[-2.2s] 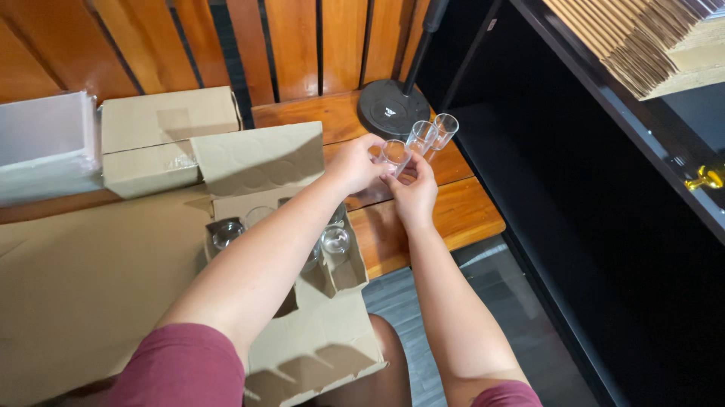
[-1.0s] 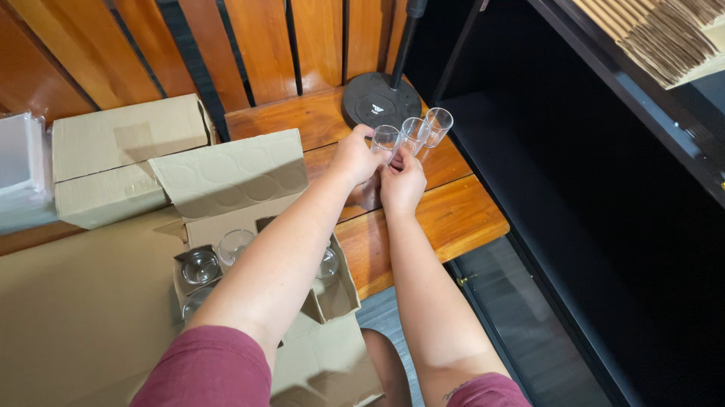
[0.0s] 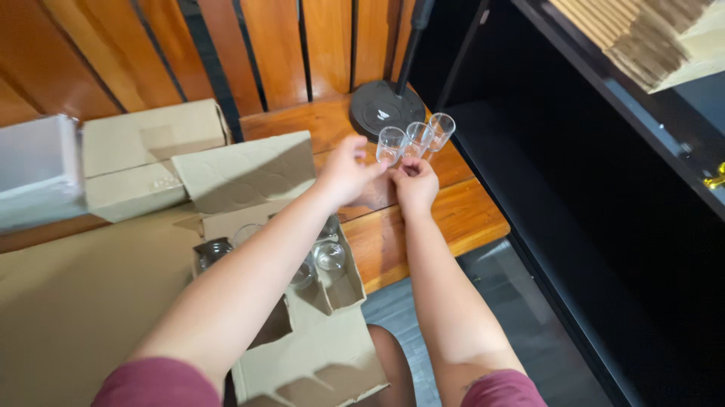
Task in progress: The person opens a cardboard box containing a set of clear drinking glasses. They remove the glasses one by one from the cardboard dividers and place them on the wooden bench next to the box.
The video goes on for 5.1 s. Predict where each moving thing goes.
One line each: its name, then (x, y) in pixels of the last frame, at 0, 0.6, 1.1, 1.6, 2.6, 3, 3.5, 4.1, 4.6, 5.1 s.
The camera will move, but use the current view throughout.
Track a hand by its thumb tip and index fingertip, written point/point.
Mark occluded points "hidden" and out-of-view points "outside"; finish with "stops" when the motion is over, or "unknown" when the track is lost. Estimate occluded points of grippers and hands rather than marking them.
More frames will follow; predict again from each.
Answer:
left hand: (385, 165)/(363, 141) (242, 296)/(234, 265) (200, 364)/(193, 332) (205, 363)/(202, 331) (204, 363)/(203, 331) (203, 361)/(205, 331) (205, 360)/(205, 331) (209, 359)/(206, 329) (206, 355)/(205, 327) (190, 355)/(193, 325)
right hand: (391, 171)/(405, 162) (330, 239)/(336, 231) (222, 373)/(224, 332) (213, 369)/(231, 323) (217, 369)/(232, 319) (214, 370)/(231, 320) (218, 367)/(231, 320) (215, 369)/(236, 320) (208, 369)/(230, 322) (207, 365)/(224, 315)

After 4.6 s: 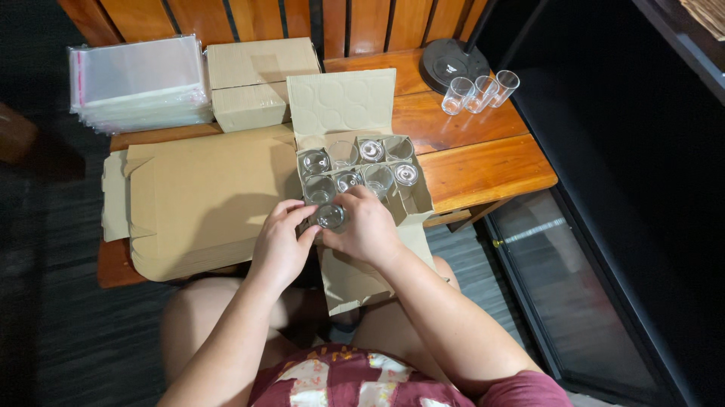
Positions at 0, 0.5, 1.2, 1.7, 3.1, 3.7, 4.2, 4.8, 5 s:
clear drinking glass: (330, 216) (335, 207) (370, 187) (419, 160) (437, 98) stops
left hand: (316, 228)/(315, 208) (315, 217)/(320, 193) (384, 189)/(375, 185) (430, 176)/(412, 139) (443, 114)/(433, 90) (444, 107)/(432, 86) (424, 122)/(415, 101) (395, 187)/(392, 174) (398, 189)/(393, 167)
right hand: (321, 234)/(335, 206) (328, 225)/(339, 193) (373, 205)/(393, 165) (414, 176)/(443, 148) (436, 110)/(453, 95) (438, 109)/(449, 98) (435, 124)/(440, 119) (406, 185)/(415, 165) (404, 193)/(413, 166)

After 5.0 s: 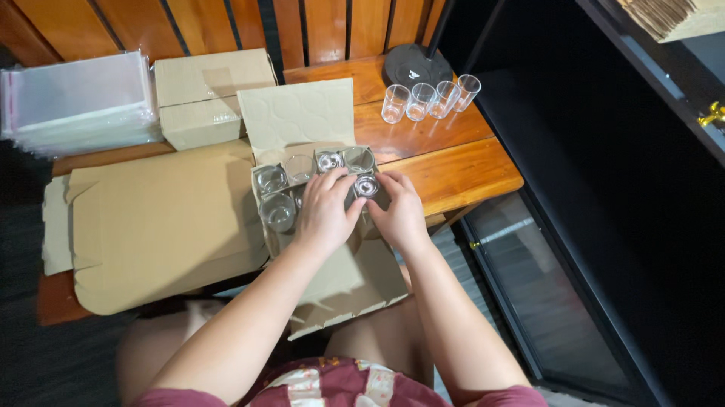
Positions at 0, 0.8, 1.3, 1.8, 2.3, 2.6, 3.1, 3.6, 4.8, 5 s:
clear drinking glass: (365, 187) (367, 181) (368, 182) (368, 182) (367, 182) (368, 182) (368, 182) (368, 182) (397, 176) (420, 176)
left hand: (362, 200)/(355, 178) (362, 193)/(356, 173) (363, 193)/(355, 173) (362, 193)/(356, 173) (363, 193)/(356, 173) (363, 194)/(356, 173) (363, 194)/(356, 174) (363, 194)/(355, 173) (376, 176)/(386, 160) (412, 171)/(391, 163)
right hand: (369, 203)/(377, 175) (366, 200)/(375, 168) (365, 200)/(375, 169) (366, 199)/(375, 168) (366, 199)/(376, 168) (365, 200)/(376, 169) (366, 201)/(375, 169) (367, 201)/(376, 169) (384, 193)/(405, 167) (410, 190)/(434, 170)

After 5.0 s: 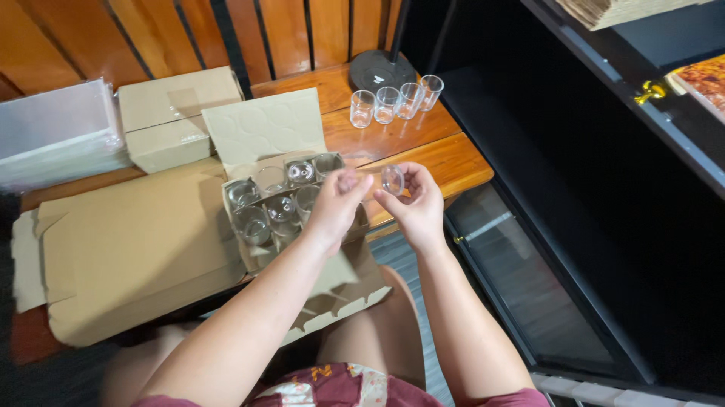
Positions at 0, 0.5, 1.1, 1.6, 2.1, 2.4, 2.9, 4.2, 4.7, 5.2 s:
clear drinking glass: (382, 180) (417, 173) (434, 140) (440, 113) stops
left hand: (373, 175)/(355, 170) (426, 181)/(406, 178) (438, 153)/(425, 141) (441, 123)/(432, 113) (444, 118)/(433, 109) (434, 126)/(421, 112) (344, 136)/(341, 122) (312, 210)/(297, 187) stops
right hand: (373, 194)/(394, 172) (407, 189)/(433, 164) (429, 152)/(448, 135) (433, 118)/(451, 109) (432, 117)/(451, 106) (443, 133)/(463, 119) (405, 161)/(413, 150) (319, 218)/(320, 183) stops

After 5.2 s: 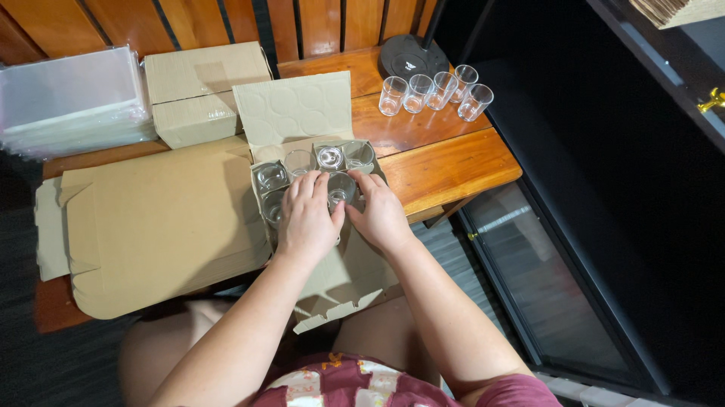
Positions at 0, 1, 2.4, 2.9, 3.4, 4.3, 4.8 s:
clear drinking glass: (341, 189) (341, 191) (408, 161) (439, 141) (454, 113) stops
left hand: (341, 205)/(326, 176) (341, 208)/(326, 179) (407, 182)/(399, 142) (442, 157)/(437, 126) (454, 131)/(442, 112) (462, 124)/(448, 107) (420, 122)/(413, 104)
right hand: (350, 211)/(350, 174) (351, 210)/(350, 172) (399, 181)/(428, 150) (430, 154)/(456, 134) (445, 128)/(466, 111) (446, 118)/(466, 107) (441, 142)/(468, 129)

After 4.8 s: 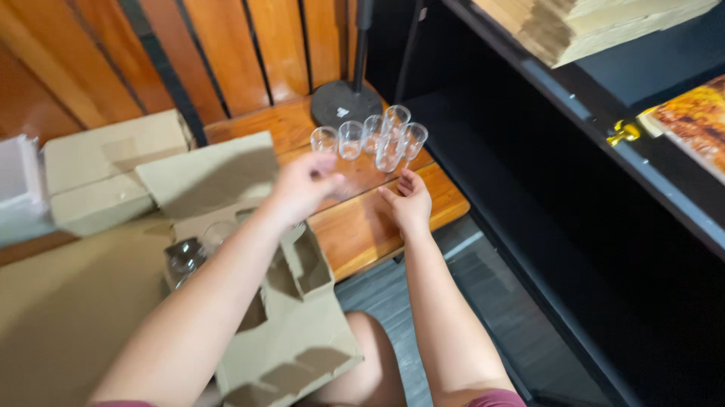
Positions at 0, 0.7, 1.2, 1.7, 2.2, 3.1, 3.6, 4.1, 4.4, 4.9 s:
clear drinking glass: (230, 273) (230, 273) (229, 274) (231, 272) (233, 273) (234, 273) (234, 273) (237, 272) (232, 264) (262, 248)
left hand: (341, 178)/(334, 159) (212, 280)/(216, 270) (224, 282)/(217, 264) (231, 283)/(216, 264) (233, 282)/(217, 264) (234, 283)/(217, 265) (233, 283)/(217, 264) (224, 279)/(219, 264) (203, 279)/(209, 252) (239, 260)/(268, 255)
right hand: (378, 188)/(405, 170) (240, 291)/(239, 258) (235, 297)/(233, 260) (236, 297)/(232, 258) (238, 297)/(233, 258) (239, 296)/(234, 257) (240, 296)/(233, 258) (235, 296)/(233, 261) (218, 294)/(231, 247) (242, 281)/(274, 234)

